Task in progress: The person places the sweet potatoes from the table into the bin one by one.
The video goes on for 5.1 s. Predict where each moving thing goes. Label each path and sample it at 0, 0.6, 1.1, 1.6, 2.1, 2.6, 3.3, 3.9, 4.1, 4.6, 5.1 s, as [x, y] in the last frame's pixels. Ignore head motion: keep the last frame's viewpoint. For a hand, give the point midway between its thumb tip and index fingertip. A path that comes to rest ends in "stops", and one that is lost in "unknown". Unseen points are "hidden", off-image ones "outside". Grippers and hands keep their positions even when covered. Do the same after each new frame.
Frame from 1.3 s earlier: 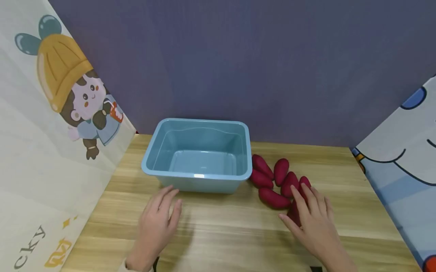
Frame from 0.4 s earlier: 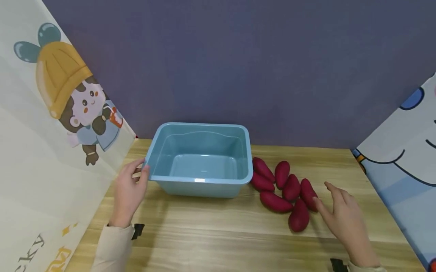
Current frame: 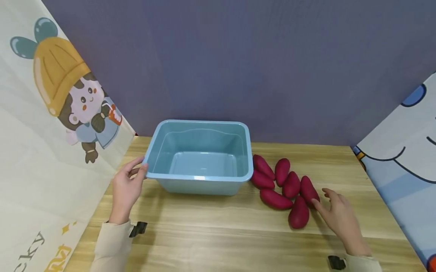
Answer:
purple sweet potato: [309, 191] [310, 191] [310, 190] [309, 170] [272, 133] [213, 114] [187, 142] [203, 159] stops
right hand: [322, 197] [319, 197] [320, 197] [319, 176] [283, 136] [222, 116] [194, 142] [195, 143] [196, 137] [219, 136] [264, 156]

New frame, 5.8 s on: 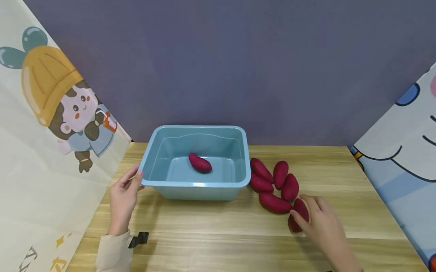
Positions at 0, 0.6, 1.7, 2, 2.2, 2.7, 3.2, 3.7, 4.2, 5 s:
purple sweet potato: [298, 215] [301, 214] [311, 207] [312, 205] [313, 201] [301, 170] [252, 140] [200, 134] [188, 153] [195, 181]
right hand: [299, 206] [305, 217] [319, 213] [321, 212] [322, 207] [310, 174] [261, 141] [208, 133] [194, 152] [194, 146]

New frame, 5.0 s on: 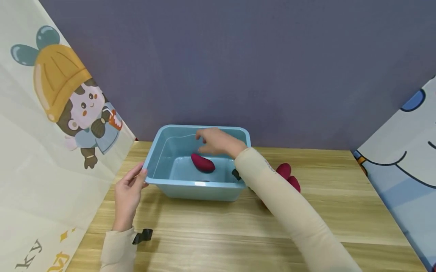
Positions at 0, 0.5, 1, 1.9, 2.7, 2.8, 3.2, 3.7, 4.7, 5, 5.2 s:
purple sweet potato: [277, 204] [277, 204] [277, 204] [277, 205] [277, 206] [277, 206] [278, 204] [285, 188] [227, 130] [203, 127] [195, 131]
right hand: [198, 146] [231, 148] [278, 177] [289, 209] [286, 210] [286, 210] [288, 208] [295, 192] [236, 133] [210, 129] [201, 132]

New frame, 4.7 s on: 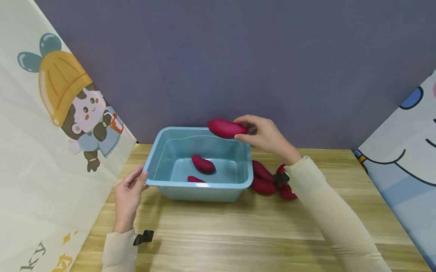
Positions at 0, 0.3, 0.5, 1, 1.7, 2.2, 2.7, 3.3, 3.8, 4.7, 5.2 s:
purple sweet potato: [227, 128] [202, 126] [195, 131] [199, 146] [219, 162] stops
right hand: [236, 131] [210, 128] [201, 132] [203, 145] [210, 136] [252, 154] [273, 176] [271, 186] stops

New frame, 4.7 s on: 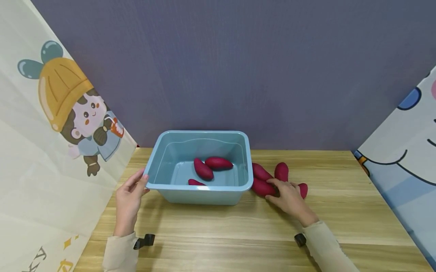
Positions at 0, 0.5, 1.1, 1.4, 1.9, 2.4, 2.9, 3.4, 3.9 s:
purple sweet potato: [264, 188] [265, 185] [271, 163] [267, 151] [231, 134] [195, 135] [190, 148] [182, 172] [182, 172]
right hand: [270, 190] [272, 188] [280, 166] [278, 154] [239, 136] [203, 135] [197, 148] [198, 148] [208, 140]

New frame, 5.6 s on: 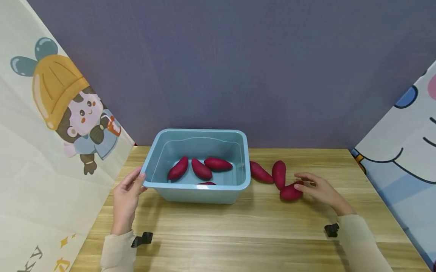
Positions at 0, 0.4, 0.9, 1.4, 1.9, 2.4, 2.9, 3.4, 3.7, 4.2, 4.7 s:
purple sweet potato: [292, 191] [293, 193] [295, 196] [295, 197] [293, 198] [294, 196] [285, 168] [253, 146] [228, 133] [190, 131] [183, 145]
right hand: [299, 181] [302, 189] [303, 197] [302, 199] [301, 199] [304, 196] [300, 170] [269, 147] [242, 135] [203, 132] [193, 145]

